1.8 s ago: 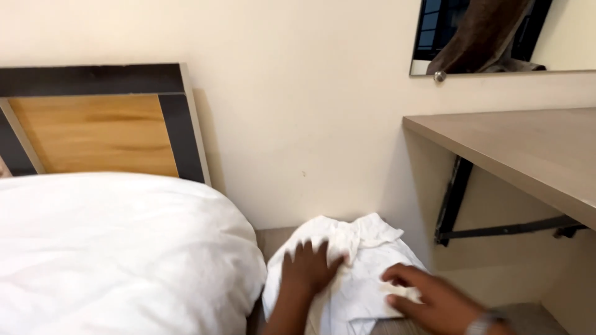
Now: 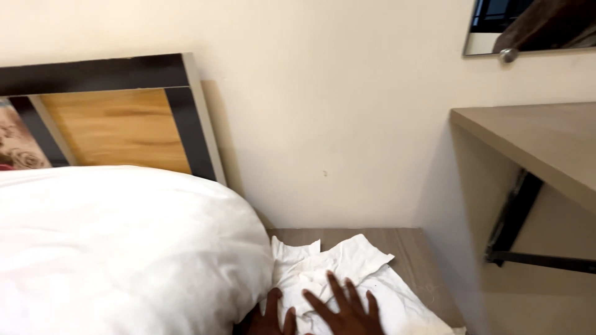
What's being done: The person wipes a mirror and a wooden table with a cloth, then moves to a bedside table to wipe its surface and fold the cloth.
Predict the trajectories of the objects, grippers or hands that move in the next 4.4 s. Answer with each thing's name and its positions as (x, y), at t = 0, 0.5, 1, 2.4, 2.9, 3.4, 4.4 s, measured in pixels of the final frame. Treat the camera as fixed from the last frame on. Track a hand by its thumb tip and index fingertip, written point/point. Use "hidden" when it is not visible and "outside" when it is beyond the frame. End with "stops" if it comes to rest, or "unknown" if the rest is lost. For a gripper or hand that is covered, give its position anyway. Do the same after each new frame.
white cloth: (345, 293) (329, 255) (350, 257) (398, 324) (387, 264) (393, 292) outside
right hand: (307, 334)/(308, 289) (283, 250)/(283, 227) (315, 246)/(316, 232) (362, 313)/(366, 281) (361, 254)/(364, 233) (364, 280)/(368, 253) outside/(425, 323)

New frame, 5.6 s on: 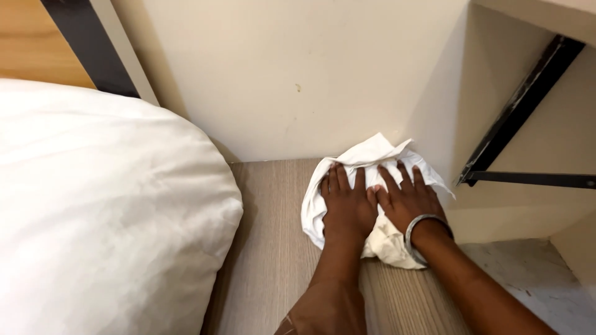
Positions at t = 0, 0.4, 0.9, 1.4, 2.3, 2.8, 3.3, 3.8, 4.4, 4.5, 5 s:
white cloth: (378, 200) (383, 246) (312, 242) (292, 188) (380, 260) (335, 289) (340, 197) (372, 191) (410, 272) (407, 281) (330, 290)
left hand: (372, 188)/(358, 167) (357, 230)/(340, 203) (263, 227)/(247, 204) (246, 197)/(231, 180) (347, 238)/(329, 210) (283, 273)/(265, 247) (298, 184)/(283, 163) (337, 171)/(318, 153) (394, 253)/(375, 224) (388, 267)/(366, 236) (272, 268)/(249, 240)
right hand: (379, 191)/(384, 166) (363, 230)/(368, 198) (261, 228)/(268, 196) (241, 178)/(254, 164) (356, 239)/(364, 204) (294, 274)/(303, 233) (307, 187)/(313, 160) (345, 175)/(349, 153) (399, 253)/(408, 219) (394, 266)/(403, 230) (279, 270)/(288, 230)

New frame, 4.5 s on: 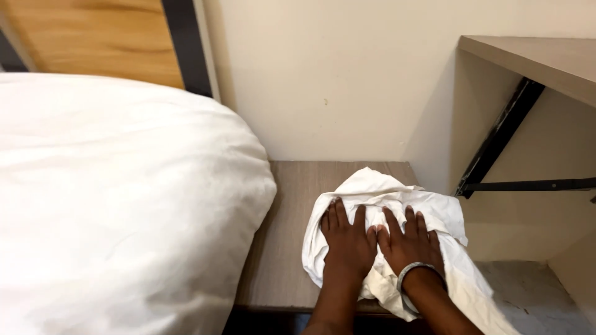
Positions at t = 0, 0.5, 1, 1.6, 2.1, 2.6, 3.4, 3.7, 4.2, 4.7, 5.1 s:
white cloth: (389, 242) (332, 239) (315, 198) (371, 186) (386, 221) (396, 274) (373, 195) (360, 188) (325, 185) (313, 220) (319, 246)
left hand: (376, 228)/(362, 206) (291, 220)/(276, 200) (278, 194)/(267, 183) (348, 171)/(335, 157) (381, 206)/(368, 186) (382, 257)/(366, 228) (348, 173)/(340, 155) (328, 164)/(327, 150) (287, 166)/(279, 151) (264, 208)/(261, 213) (273, 235)/(245, 218)
right hand: (381, 232)/(390, 209) (296, 222)/(305, 197) (267, 180)/(273, 163) (355, 175)/(367, 159) (389, 210)/(402, 192) (389, 261)/(405, 234) (354, 175)/(370, 160) (334, 165)/(354, 155) (287, 167)/(296, 152) (268, 209)/(271, 189) (280, 240)/(282, 215)

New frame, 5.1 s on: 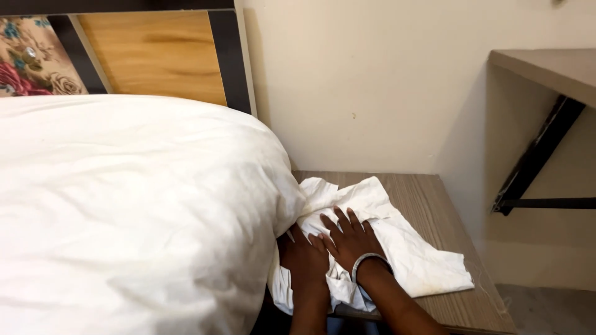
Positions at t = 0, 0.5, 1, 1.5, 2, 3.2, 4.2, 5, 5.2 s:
white cloth: (361, 246) (400, 282) (429, 239) (417, 205) (419, 198) (416, 249) (397, 200) (415, 259) (417, 266)
left hand: (317, 234)/(291, 218) (356, 265)/(329, 246) (411, 226)/(387, 205) (402, 183)/(382, 168) (402, 180)/(383, 163) (383, 236)/(362, 214) (364, 178)/(351, 169) (374, 239)/(357, 219) (374, 241)/(356, 219)
right hand: (324, 239)/(325, 216) (367, 270)/(367, 243) (418, 233)/(421, 209) (408, 191)/(412, 173) (408, 183)/(415, 167) (390, 241)/(398, 215) (371, 182)/(383, 168) (383, 243)/(392, 218) (382, 247)/(393, 220)

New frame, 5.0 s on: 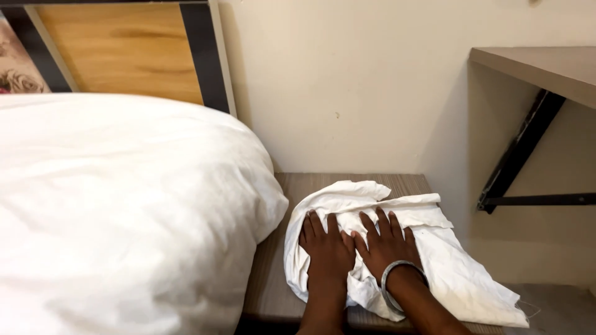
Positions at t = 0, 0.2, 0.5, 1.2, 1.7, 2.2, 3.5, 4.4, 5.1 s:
white cloth: (386, 251) (388, 258) (382, 235) (372, 202) (375, 224) (391, 277) (403, 298) (395, 312) (384, 272)
left hand: (348, 234)/(331, 214) (347, 235)/(330, 214) (347, 214)/(328, 194) (336, 184)/(323, 172) (341, 210)/(326, 191) (353, 262)/(332, 235) (361, 279)/(339, 250) (358, 304)/(342, 266) (348, 254)/(336, 224)
right hand: (356, 237)/(365, 213) (355, 241)/(366, 215) (353, 220)/(362, 196) (344, 186)/(354, 169) (348, 212)/(357, 189) (361, 265)/(372, 232) (368, 284)/(382, 249) (367, 300)/(370, 273) (354, 256)/(361, 224)

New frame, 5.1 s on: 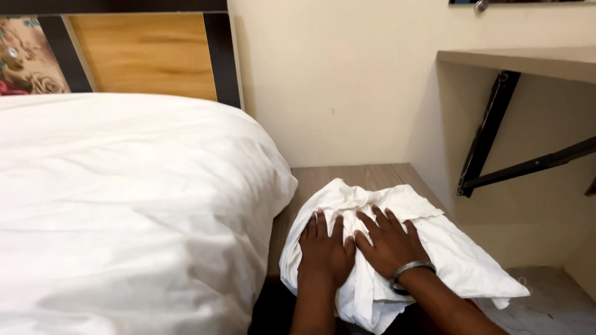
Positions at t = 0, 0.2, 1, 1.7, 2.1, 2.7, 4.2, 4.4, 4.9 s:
white cloth: (384, 249) (383, 260) (382, 256) (392, 274) (397, 304) (385, 260) (385, 252) (383, 243) (394, 281)
left hand: (351, 237)/(338, 214) (351, 251)/(336, 226) (352, 251)/(334, 228) (360, 267)/(342, 236) (365, 310)/(343, 271) (353, 244)/(334, 222) (348, 239)/(334, 217) (346, 231)/(333, 210) (355, 264)/(339, 235)
right hand: (357, 237)/(360, 211) (356, 249)/(362, 222) (355, 250)/(355, 222) (368, 263)/(371, 233) (371, 300)/(375, 265) (358, 249)/(360, 222) (352, 239)/(360, 213) (349, 231)/(356, 206) (361, 263)/(369, 232)

